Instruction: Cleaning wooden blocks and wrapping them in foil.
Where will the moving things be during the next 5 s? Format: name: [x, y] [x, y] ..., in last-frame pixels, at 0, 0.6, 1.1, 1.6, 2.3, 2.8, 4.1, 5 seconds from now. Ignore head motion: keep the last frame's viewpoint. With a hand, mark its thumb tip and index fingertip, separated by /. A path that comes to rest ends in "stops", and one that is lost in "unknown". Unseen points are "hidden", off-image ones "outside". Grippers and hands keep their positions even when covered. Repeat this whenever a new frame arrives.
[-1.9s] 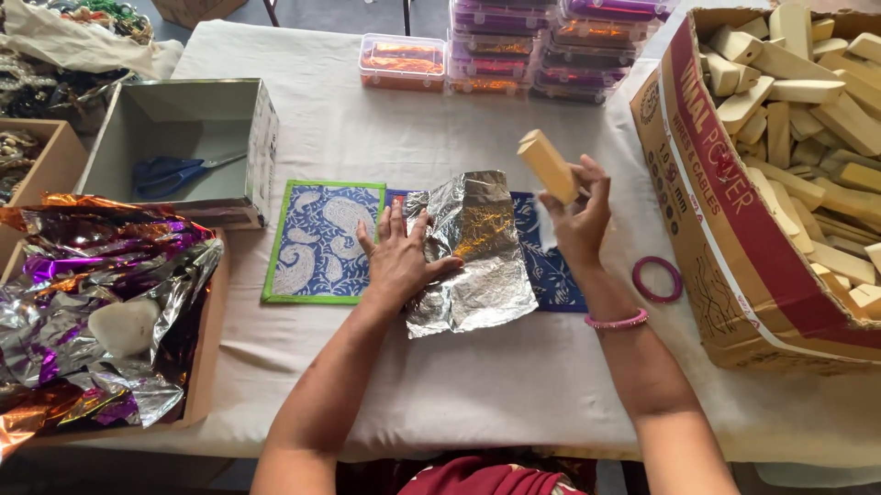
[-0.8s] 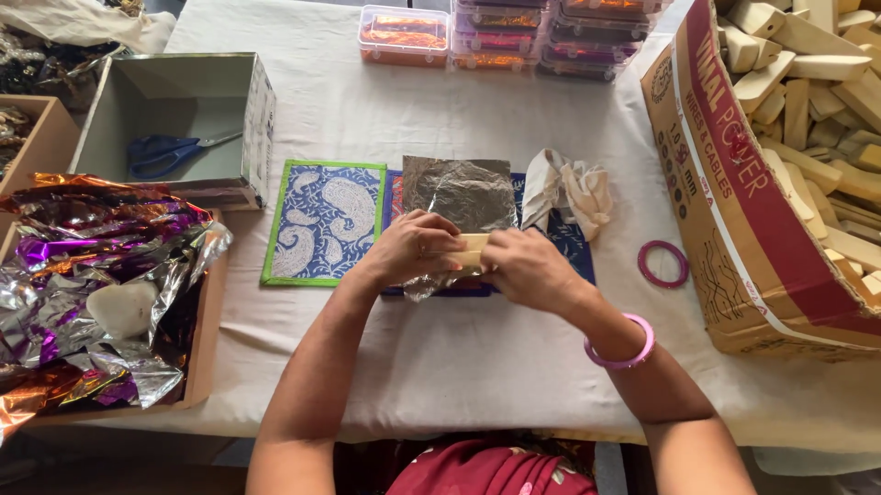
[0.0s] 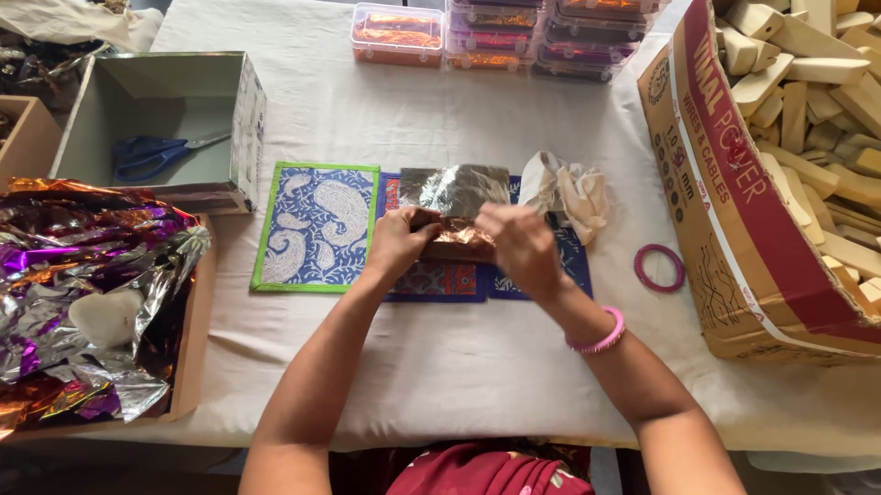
silver and copper foil sheet: [456, 213] [454, 214] [456, 211] [458, 212] [455, 219] [452, 214] [465, 240] [456, 244]
left hand: [441, 228]/[438, 221] [437, 223]/[428, 197] [453, 257]/[448, 244] [444, 272]/[451, 246] [443, 272]/[449, 244] [447, 237]/[435, 232] [457, 240]/[447, 231] [448, 239]/[438, 232]
right hand: [494, 220]/[490, 212] [456, 264]/[450, 232] [455, 265]/[454, 224] [457, 274]/[455, 220] [468, 276]/[460, 244] [461, 244]/[460, 228] [469, 248]/[477, 233] [470, 240]/[477, 236]

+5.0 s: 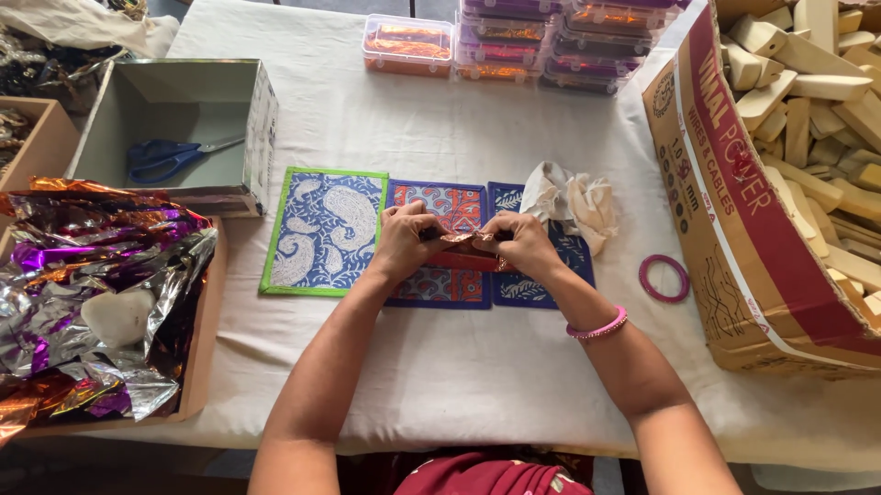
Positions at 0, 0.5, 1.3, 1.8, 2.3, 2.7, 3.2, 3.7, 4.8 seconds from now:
silver and copper foil sheet: [463, 249] [456, 244] [466, 245] [463, 242] [466, 239] [464, 241] [450, 243] [443, 241] [457, 237]
left hand: [454, 244]/[445, 237] [445, 239]/[436, 231] [448, 255]/[458, 237] [446, 249]/[459, 226] [446, 248]/[457, 225] [450, 246]/[457, 225] [428, 257]/[427, 248] outside outside
right hand: [476, 245]/[483, 242] [472, 254]/[473, 240] [479, 252]/[476, 245] [473, 252]/[468, 231] [472, 253]/[483, 229] [484, 242]/[467, 223] [480, 245]/[461, 230] [470, 247]/[459, 230] [486, 244]/[478, 226]

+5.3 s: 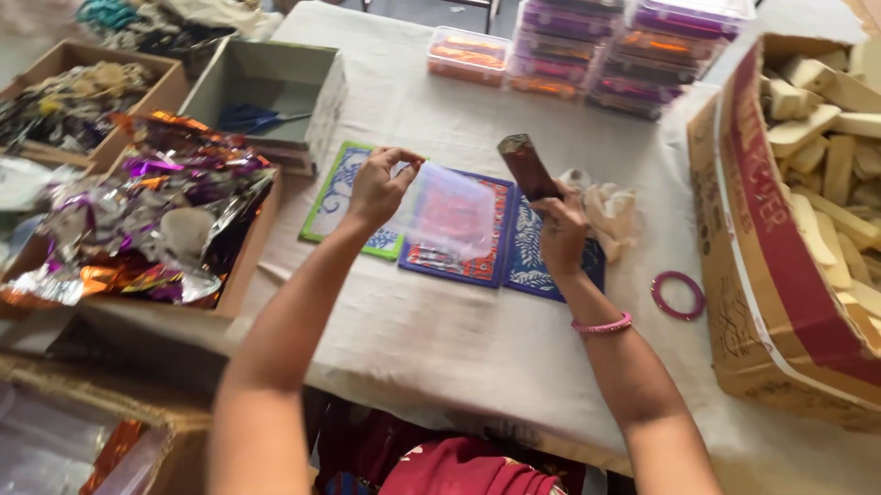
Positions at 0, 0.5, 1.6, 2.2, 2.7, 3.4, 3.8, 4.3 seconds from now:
silver and copper foil sheet: [531, 172] [500, 186] [570, 116] [479, 179] [483, 192] [496, 192] [496, 189] [488, 190]
clear plastic hinged box: [452, 216] [485, 198] [496, 204] [490, 206] [496, 208] [501, 204] [502, 202] [493, 201]
left hand: [416, 165]/[417, 161] [456, 240]/[463, 158] [461, 243]/[461, 151] [458, 251]/[454, 155] [465, 190]/[452, 165] [472, 202]/[479, 190] [493, 193]/[484, 188] [466, 199]/[473, 178]
right hand: [545, 205]/[536, 201] [508, 228]/[517, 206] [551, 160]/[577, 154] [517, 197]/[515, 183] [509, 201]/[499, 183] [504, 203]/[518, 194] [502, 191]/[520, 186] [502, 196]/[526, 181]

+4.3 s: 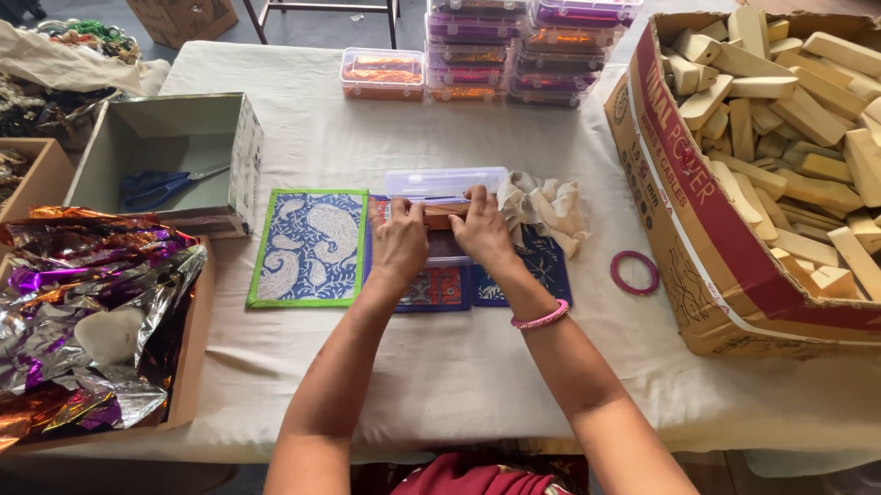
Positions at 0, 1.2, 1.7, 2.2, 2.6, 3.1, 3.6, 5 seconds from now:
silver and copper foil sheet: [438, 214] [425, 188] [395, 122] stops
clear plastic hinged box: [443, 223] [426, 181] [398, 123] [395, 115] stops
off-white cleaning cloth: [545, 210] [545, 210] [545, 210] [545, 210] [545, 210] [545, 210] [545, 210] [516, 196]
left hand: [415, 226]/[417, 203] [426, 221]/[421, 210] [436, 224]/[425, 212] [433, 217]/[424, 206] [425, 226]/[417, 214] [427, 234]/[419, 221] [430, 231]/[421, 221] [404, 195]/[426, 190]
right hand: [450, 215]/[470, 195] [434, 213]/[427, 201] [402, 142]/[402, 137] [744, 70]/[760, 74] [749, 172]/[759, 159] [753, 192]/[749, 167] [707, 195]/[699, 156] [512, 198]/[514, 187]

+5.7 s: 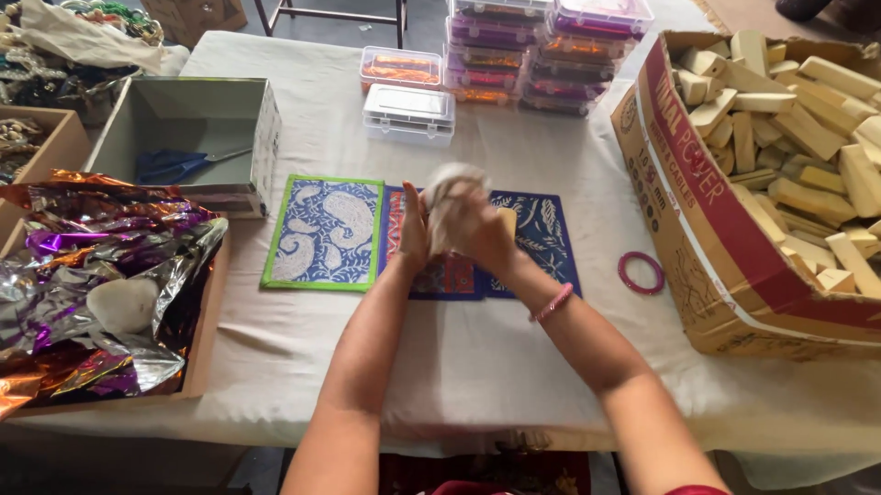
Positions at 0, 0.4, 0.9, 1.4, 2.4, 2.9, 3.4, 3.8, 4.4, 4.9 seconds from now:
off-white cleaning cloth: [452, 197] [453, 203] [443, 212] [481, 185] [504, 189] [491, 178] [462, 195] [473, 196] [483, 199] [473, 196]
pale wooden block: hidden hidden [450, 187] [449, 220] [454, 210] [438, 205] [422, 206] [424, 204] [421, 206] [429, 213]
left hand: [402, 185]/[454, 188] [411, 182]/[458, 189] [436, 196]/[447, 173] [451, 200]/[462, 181] [440, 189]/[464, 190] [434, 184]/[445, 185] [447, 196]/[438, 183] [448, 194]/[436, 180] [443, 189]/[434, 187] [452, 200]/[442, 197]
right hand: [447, 220]/[447, 208] [448, 221]/[443, 211] [445, 234]/[446, 226] [481, 197]/[484, 191] [513, 178]/[516, 170] [489, 197]/[497, 195] [460, 215]/[472, 191] [484, 199]/[484, 190] [484, 204]/[491, 188] [479, 197]/[485, 184]

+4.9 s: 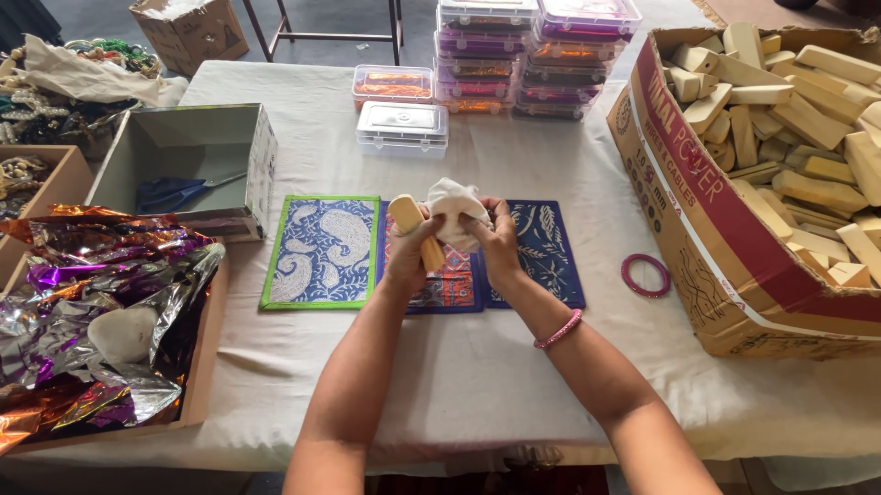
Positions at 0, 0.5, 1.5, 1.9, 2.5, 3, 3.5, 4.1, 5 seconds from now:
off-white cleaning cloth: [457, 213] [427, 252] [467, 194] [447, 243] [454, 224] [453, 219] [466, 212] [470, 208] [461, 210]
pale wooden block: [417, 232] [420, 218] [453, 239] [458, 219] [438, 226] [443, 236] [445, 235] [459, 237] [445, 239]
left hand: [439, 218]/[429, 215] [397, 205]/[434, 210] [410, 210]/[457, 202] [406, 210]/[458, 203] [430, 207]/[440, 190] [423, 207]/[450, 195] [425, 211]/[456, 215] [471, 238]/[463, 220] [437, 223]/[448, 198]
right hand: [465, 213]/[471, 199] [432, 264]/[428, 248] [471, 230]/[464, 202] [456, 264]/[442, 245] [460, 249]/[448, 240] [458, 249]/[440, 235] [463, 238]/[456, 219] [476, 229]/[459, 214] [460, 238]/[450, 217]

